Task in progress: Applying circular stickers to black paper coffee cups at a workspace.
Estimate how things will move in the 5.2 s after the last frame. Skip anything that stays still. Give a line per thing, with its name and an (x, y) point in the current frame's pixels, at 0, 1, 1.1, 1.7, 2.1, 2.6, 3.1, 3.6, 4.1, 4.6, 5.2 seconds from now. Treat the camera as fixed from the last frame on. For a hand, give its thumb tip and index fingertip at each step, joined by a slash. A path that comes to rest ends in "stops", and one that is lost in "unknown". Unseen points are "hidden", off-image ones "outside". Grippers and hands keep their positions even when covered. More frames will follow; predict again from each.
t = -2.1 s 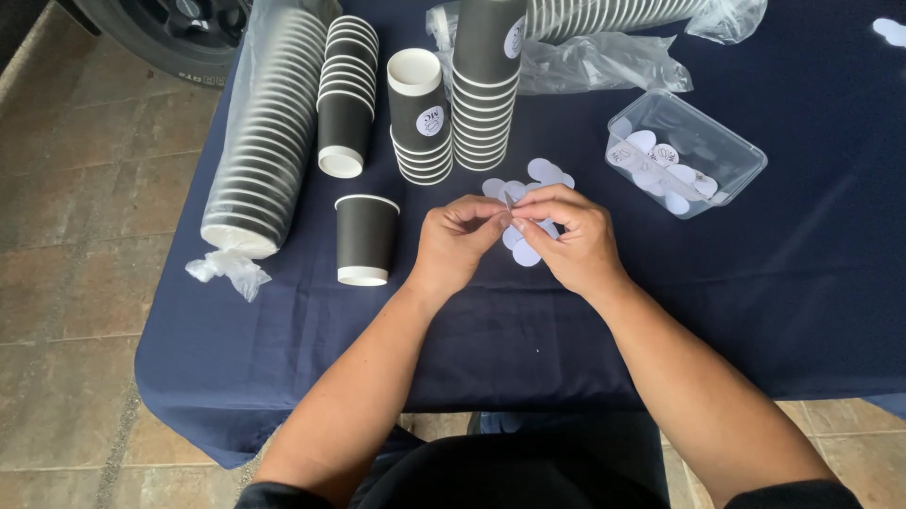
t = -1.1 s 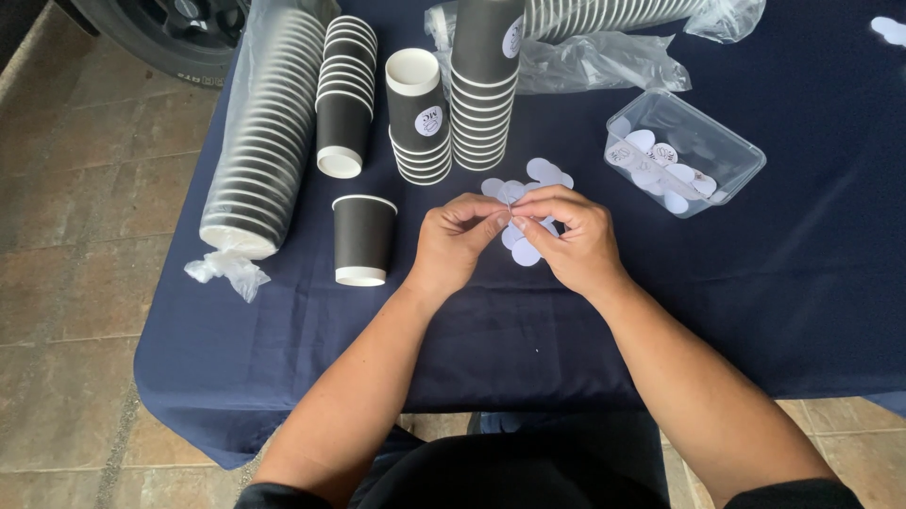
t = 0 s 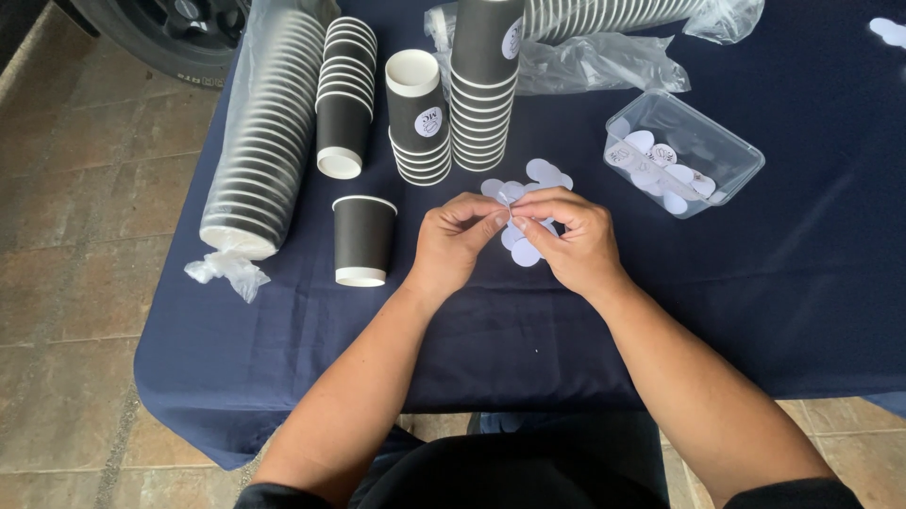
round white logo sticker: (507, 206) (508, 207) (509, 207) (508, 207) (509, 206) (508, 207) (507, 211) (506, 212) (509, 212) (511, 212) (525, 213)
right hand: (515, 219)/(512, 211) (518, 220)/(514, 214) (517, 219)/(513, 213) (517, 219)/(513, 213) (517, 219)/(513, 213) (518, 220)/(514, 214) (515, 216)/(510, 213) (515, 217)/(509, 215) (516, 218)/(512, 214) (524, 216)/(519, 201) (533, 212)/(519, 209)

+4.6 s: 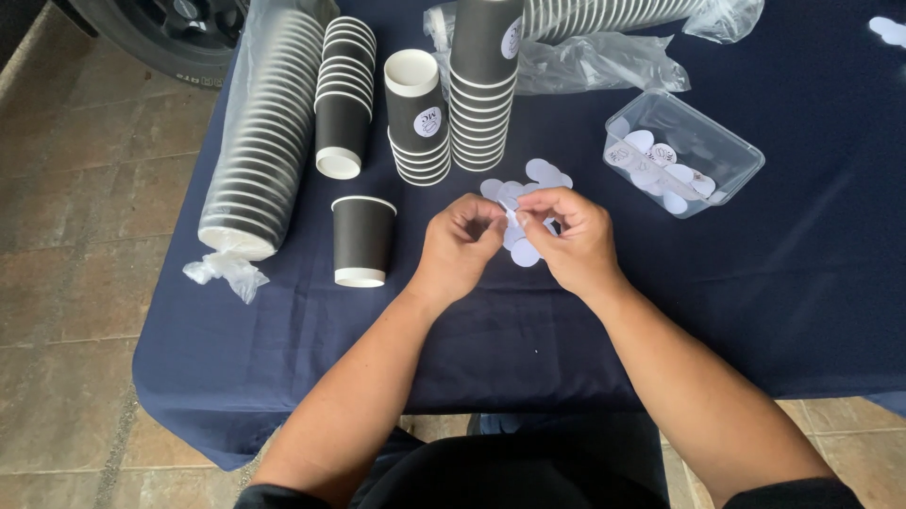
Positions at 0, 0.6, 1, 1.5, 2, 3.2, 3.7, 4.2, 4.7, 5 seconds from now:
black paper cup: (362, 242) (362, 242) (362, 242) (362, 242) (363, 235) (501, 197) (498, 204) stops
round white logo sticker: (511, 212) (524, 213) (521, 237) (523, 214) (517, 196) (536, 190) (533, 190) (510, 206) stops
left hand: (502, 220)/(506, 221) (503, 213)/(501, 207) (514, 222)/(493, 203) (492, 213)/(473, 195) (397, 254)/(340, 186) (503, 182)/(495, 178) (473, 181)/(501, 186) (480, 181)/(509, 187) (479, 180)/(508, 188) (485, 184)/(507, 188)
right hand: (524, 216)/(519, 202) (532, 212)/(518, 210) (520, 232)/(510, 226) (539, 213)/(534, 214) (538, 201)/(536, 202) (558, 194)/(549, 191) (552, 194)/(549, 192) (530, 206)/(527, 210) (525, 210)/(522, 212) (523, 209)/(521, 211)

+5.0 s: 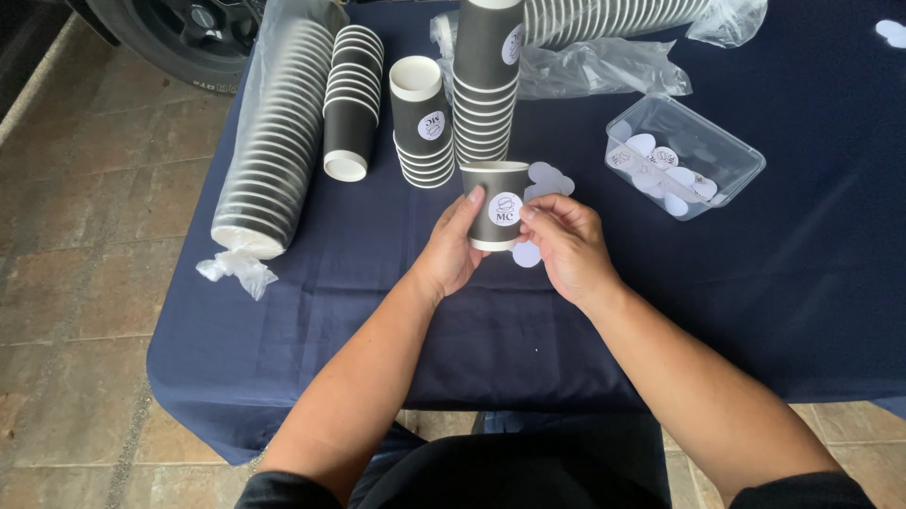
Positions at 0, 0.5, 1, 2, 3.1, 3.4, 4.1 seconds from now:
black paper cup: (494, 205) (496, 206) (503, 214) (492, 220) (424, 88) (414, 90) (414, 90)
round white logo sticker: (505, 209) (506, 210) (510, 219) (501, 233) (433, 116) (425, 112) (425, 112)
black paper cup: (348, 143) (348, 143) (348, 143) (348, 143) (348, 143) (355, 149) (362, 165)
left hand: (483, 184)/(506, 189) (506, 196)/(507, 192) (508, 202)/(502, 190) (513, 229)/(477, 177) (451, 91)/(409, 33) (339, 84)/(332, 67) (388, 171)/(345, 106)
right hand: (520, 209)/(519, 211) (521, 210)/(520, 211) (521, 206)/(536, 203) (528, 211)/(514, 183) (607, 167)/(593, 144) (635, 137)/(635, 130) (628, 156)/(629, 147)

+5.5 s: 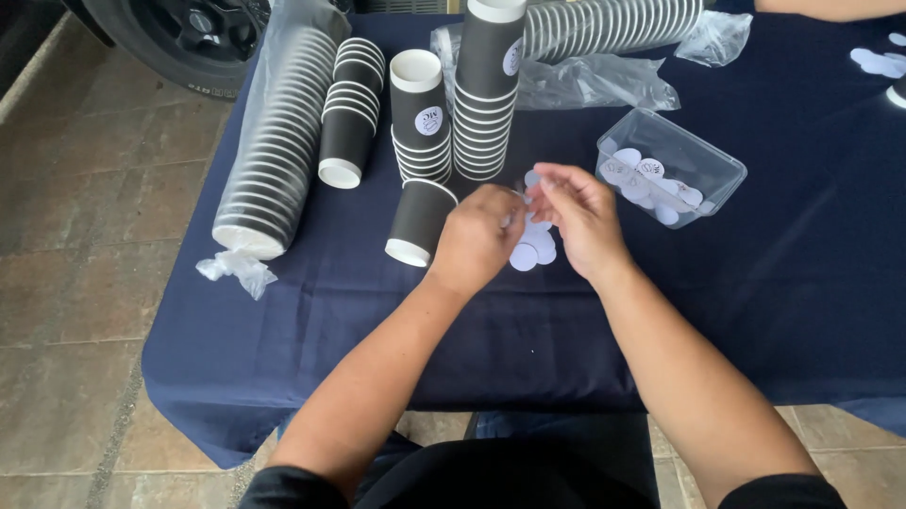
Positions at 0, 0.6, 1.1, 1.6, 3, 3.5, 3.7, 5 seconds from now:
left hand: (525, 207)/(522, 209) (466, 190)/(475, 186) (499, 222)/(502, 196) (492, 213)/(491, 197) (508, 211)/(509, 204) stops
right hand: (545, 183)/(535, 169) (509, 225)/(503, 215) (531, 202)/(526, 197) (538, 191)/(537, 179) (513, 208)/(508, 202) stops

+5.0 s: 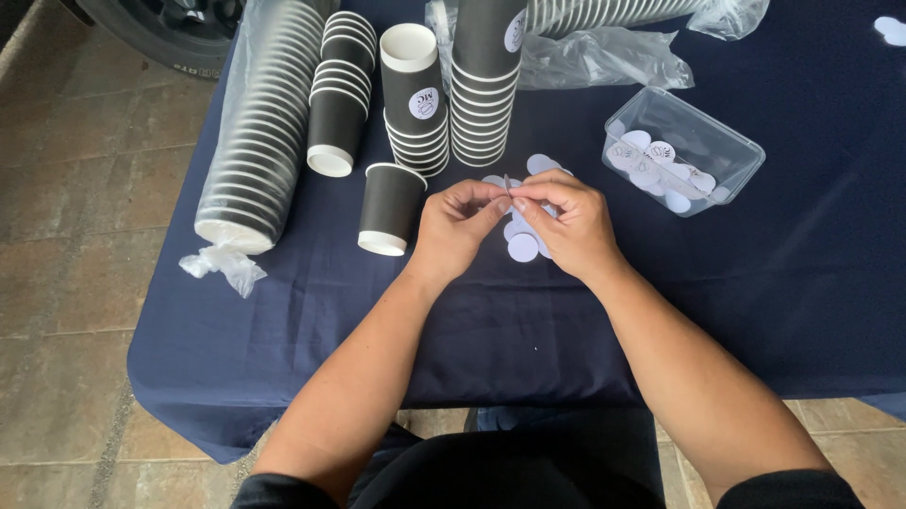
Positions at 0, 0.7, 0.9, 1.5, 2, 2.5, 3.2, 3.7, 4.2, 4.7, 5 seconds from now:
black paper cup: (389, 209) (389, 209) (389, 209) (389, 209) (389, 209) (389, 209) (399, 199) (473, 181) (493, 172) (486, 176) (493, 183)
round white logo sticker: (507, 188) (508, 189) (508, 191) (511, 201) (532, 209) (526, 231) (531, 185) (559, 159) (534, 167) (546, 171) (527, 187)
left hand: (513, 202)/(513, 193) (510, 198)/(511, 193) (511, 198)/(512, 193) (505, 207)/(510, 202) (516, 206)/(504, 190) (525, 224)/(495, 180) (420, 233)/(366, 174) (445, 153)/(465, 169) (459, 147)/(485, 162) (457, 163)/(484, 166) (466, 167)/(492, 163)
right hand: (515, 200)/(510, 194) (512, 203)/(510, 192) (513, 204)/(511, 194) (517, 202)/(513, 197) (548, 183)/(537, 171) (530, 234)/(522, 228) (547, 192)/(547, 185) (569, 164)/(569, 161) (549, 181)/(549, 173) (560, 173)/(558, 172) (540, 187)/(538, 185)

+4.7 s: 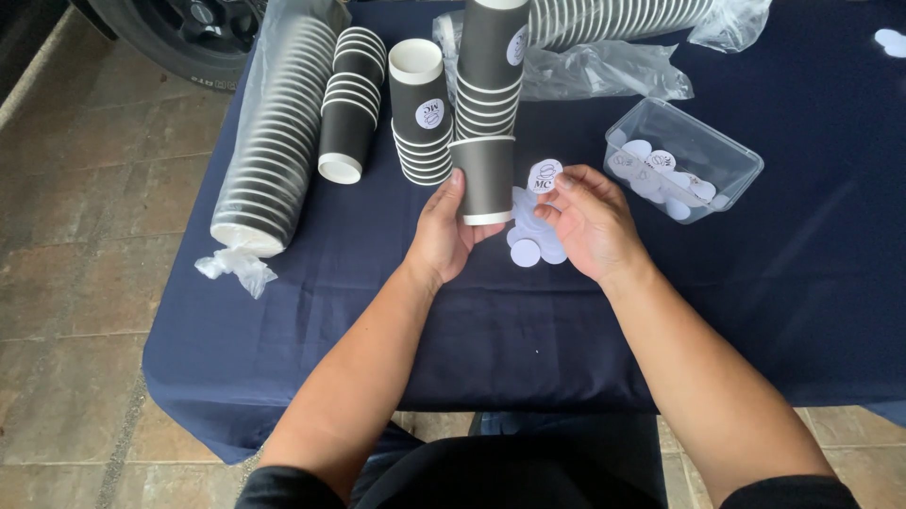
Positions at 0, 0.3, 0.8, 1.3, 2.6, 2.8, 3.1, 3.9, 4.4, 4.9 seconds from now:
black paper cup: (484, 180) (491, 186) (491, 192) (496, 192) (498, 197) (504, 202) (505, 205) (472, 174) (399, 40) (416, 72)
round white logo sticker: (545, 177) (526, 192) (508, 202) (507, 200) (506, 198) (508, 205) (501, 208) (485, 197) (412, 53) (437, 91)
left hand: (459, 169)/(485, 172) (468, 172)/(493, 170) (469, 170)/(501, 175) (478, 171)/(511, 178) (512, 193)/(496, 187) (520, 202)/(505, 192) (515, 199)/(508, 195) (493, 213)/(429, 167) (422, 29)/outside (436, 55)/(387, 25)
right hand: (559, 179)/(556, 178) (539, 192)/(537, 190) (523, 203)/(518, 204) (524, 202)/(519, 203) (512, 204)/(518, 201) (525, 197)/(548, 171) (520, 198)/(532, 165) (562, 174)/(553, 154) (560, 174)/(555, 162) (568, 176)/(565, 156)

